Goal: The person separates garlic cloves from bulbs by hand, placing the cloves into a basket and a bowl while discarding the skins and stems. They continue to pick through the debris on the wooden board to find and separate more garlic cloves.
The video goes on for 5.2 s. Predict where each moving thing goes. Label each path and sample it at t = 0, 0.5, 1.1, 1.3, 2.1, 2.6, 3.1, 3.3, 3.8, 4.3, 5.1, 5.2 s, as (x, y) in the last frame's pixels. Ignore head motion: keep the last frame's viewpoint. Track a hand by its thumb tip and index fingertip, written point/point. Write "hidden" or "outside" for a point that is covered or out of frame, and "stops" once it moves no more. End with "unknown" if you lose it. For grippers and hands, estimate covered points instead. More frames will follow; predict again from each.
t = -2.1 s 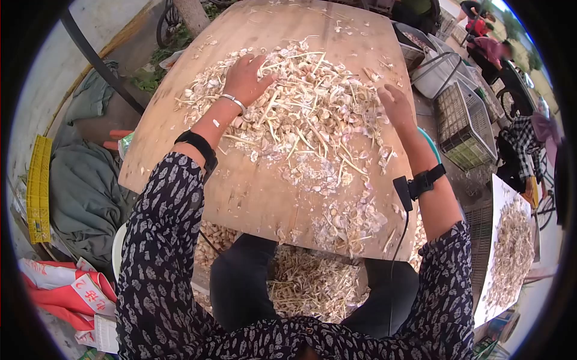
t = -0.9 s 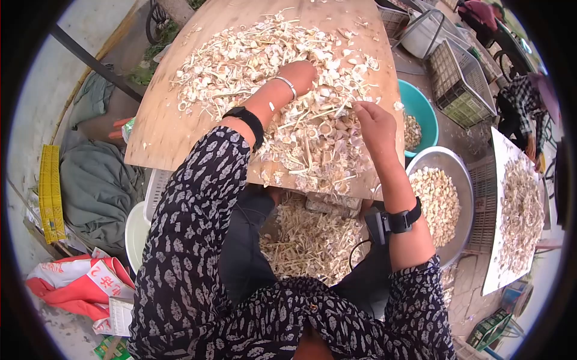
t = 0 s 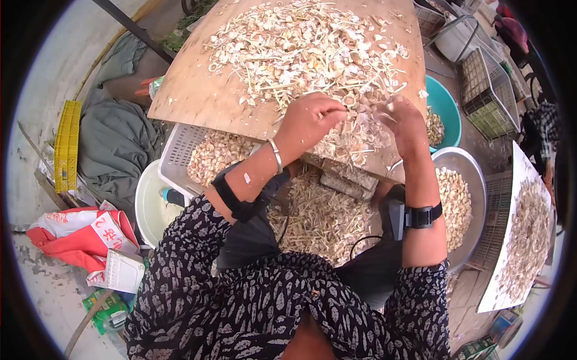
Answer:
pile of garlic skins, stems and cloves: (307, 54) (324, 69) (307, 57) stops
garlic clove: hidden hidden (361, 84) (350, 103) hidden hidden hidden hidden hidden hidden hidden hidden
garlic clove: hidden hidden hidden hidden (366, 100) (377, 97) (370, 111) (418, 83) hidden hidden hidden hidden
garlic clove: hidden hidden hidden hidden hidden hidden hidden hidden (344, 97) (345, 83) (350, 104) (347, 107)
left hand: (343, 115)/(342, 107) (344, 53)/(344, 45) (363, 99)/(363, 77) (350, 123)/(354, 96) outside (286, 333)/(332, 335) (367, 93)/(368, 98) (340, 159)/(345, 164) (314, 88)/(315, 82) (333, 81)/(336, 97) (344, 105)/(346, 101) (335, 104)/(344, 104)
right hand: (396, 95)/(387, 97) (402, 95)/(395, 88) (361, 88)/(361, 92) (350, 113)/(355, 115) (370, 103)/(372, 101) (379, 102)/(373, 102) (373, 113)/(362, 122) (415, 90)/(394, 86) (353, 96)/(351, 92) (345, 95)/(347, 89) (355, 104)/(356, 109) (353, 106)/(352, 111)

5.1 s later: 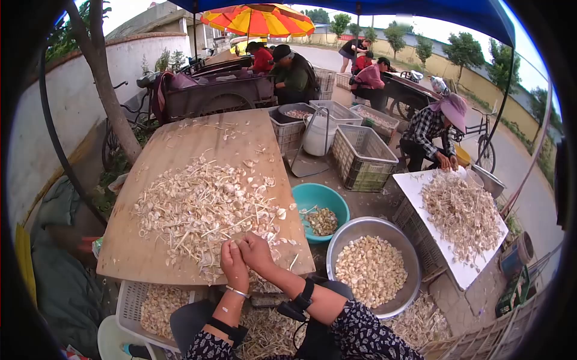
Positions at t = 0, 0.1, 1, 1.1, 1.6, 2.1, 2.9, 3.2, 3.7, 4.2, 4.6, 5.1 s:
garlic clove: (236, 241) (235, 244) (386, 250) hidden hidden hidden hidden hidden hidden hidden hidden hidden
garlic clove: hidden hidden hidden hidden hidden hidden hidden hidden (233, 212) (178, 297) (221, 264) (254, 237)
left hand: (232, 243)/(234, 240) (227, 245)/(233, 242) (294, 279)/(295, 271) (254, 258)/(255, 255) (258, 283)/(259, 276) (213, 233)/(215, 233) (229, 250)/(229, 245) (210, 245)/(216, 248) (237, 263)/(238, 264) (220, 240)/(222, 241) (221, 244)/(219, 241) (213, 248)/(213, 245)
right hand: (239, 240)/(241, 242) (238, 242)/(239, 245) (394, 235)/(388, 237) (384, 247)/(384, 242) (244, 244)/(239, 241) (246, 229)/(246, 226) (231, 244)/(228, 248) (240, 218)/(233, 222) (233, 214)/(235, 210) (180, 302)/(174, 295) (201, 350)/(176, 337) (254, 235)/(255, 239)

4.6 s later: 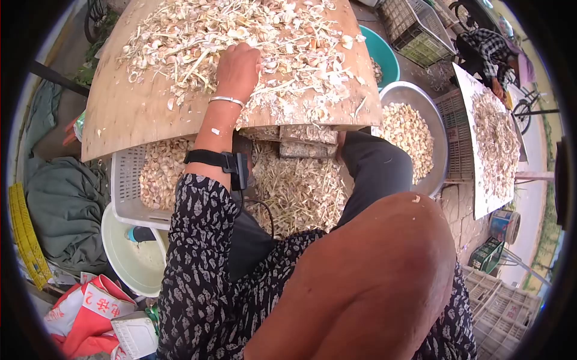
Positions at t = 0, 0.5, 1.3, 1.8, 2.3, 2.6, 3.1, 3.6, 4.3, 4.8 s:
garlic clove: (306, 89) (331, 58) hidden hidden hidden hidden hidden hidden hidden hidden
left hand: (258, 68)/(256, 64) (246, 73)/(246, 68) (314, 359)/(347, 335) outside (233, 82)/(230, 79) (230, 80)/(233, 78) (259, 70)/(257, 57) unknown
right hand: outside (332, 55)/(331, 61) (321, 26)/(319, 32) (142, 165)/(140, 152) (270, 63)/(266, 63) (291, 40)/(285, 36) (333, 56)/(321, 47) (345, 47)/(336, 42) (325, 118)/(316, 112) (369, 143)/(354, 127)

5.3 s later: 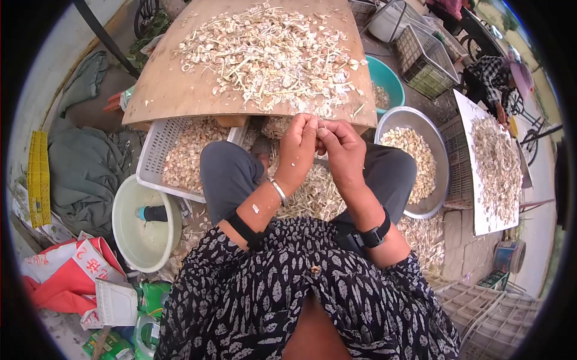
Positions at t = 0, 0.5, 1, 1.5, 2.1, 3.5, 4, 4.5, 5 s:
garlic clove: hidden hidden (329, 57) (427, 33) hidden (340, 88) hidden hidden hidden
left hand: (318, 118)/(321, 123) (337, 71)/(337, 70) (333, 63)/(334, 54) (421, 31)/(413, 21) unknown
right hand: (321, 129)/(317, 127) (376, 76)/(371, 76) (365, 74)/(361, 73) (356, 78)/(351, 81) (318, 145)/(312, 147) (341, 85)/(336, 81) (327, 63)/(327, 61) (314, 84)/(312, 83) (360, 93)/(352, 94)

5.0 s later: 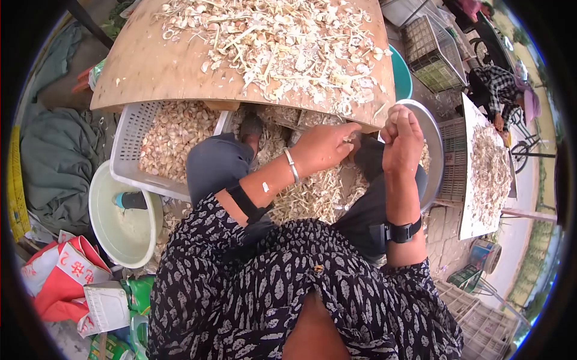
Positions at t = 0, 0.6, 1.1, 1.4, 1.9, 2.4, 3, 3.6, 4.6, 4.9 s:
small handful of garlic cloves: hidden (234, 63) (239, 61) (238, 58) (237, 52) (164, 63) hidden hidden hidden hidden
garlic clove: hidden hidden hidden hidden hidden (303, 43) (348, 84) hidden hidden hidden
left hand: (352, 137)/(353, 131) (221, 43)/(236, 39) (227, 43)/(238, 42) (232, 44)/(240, 44) (207, 45)/(231, 30) (163, 67)/(163, 58) (346, 66)/(348, 73) (369, 49)/(369, 44) (231, 82)/(235, 64) (160, 107)/(156, 90)
right hand: (403, 108)/(393, 106) (320, 100)/(323, 80) (307, 78)/(317, 54) (328, 92)/(333, 81) (318, 24)/(310, 27) (297, 46)/(303, 44) (349, 92)/(345, 88) (413, 63)/(408, 62) (337, 98)/(335, 102) (408, 80)/(402, 84)

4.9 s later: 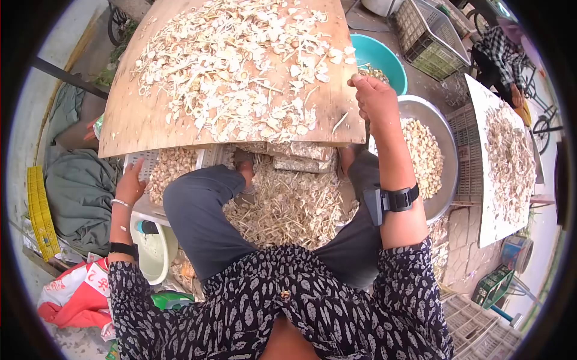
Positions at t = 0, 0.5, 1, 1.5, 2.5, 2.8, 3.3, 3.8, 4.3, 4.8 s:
garlic clove: hidden hidden hidden (264, 125) (322, 90) hidden hidden hidden hidden hidden
left hand: (140, 160)/(135, 146) (360, 88)/(356, 64) (296, 69)/(296, 67) (252, 123)/(252, 118) (298, 63)/(298, 58) (301, 63)/(302, 63) (282, 77)/(286, 74) (277, 74)/(280, 72) (189, 120)/(195, 119) (225, 75)/(228, 71)
right hand: (355, 79)/(350, 86) (376, 52)/(370, 56) (340, 55)/(334, 59) (273, 130)/(284, 131) (331, 69)/(317, 75) (336, 60)/(331, 61) (310, 64)/(313, 67) (301, 66)/(309, 66) (306, 74)/(300, 75) (292, 65)/(284, 65)

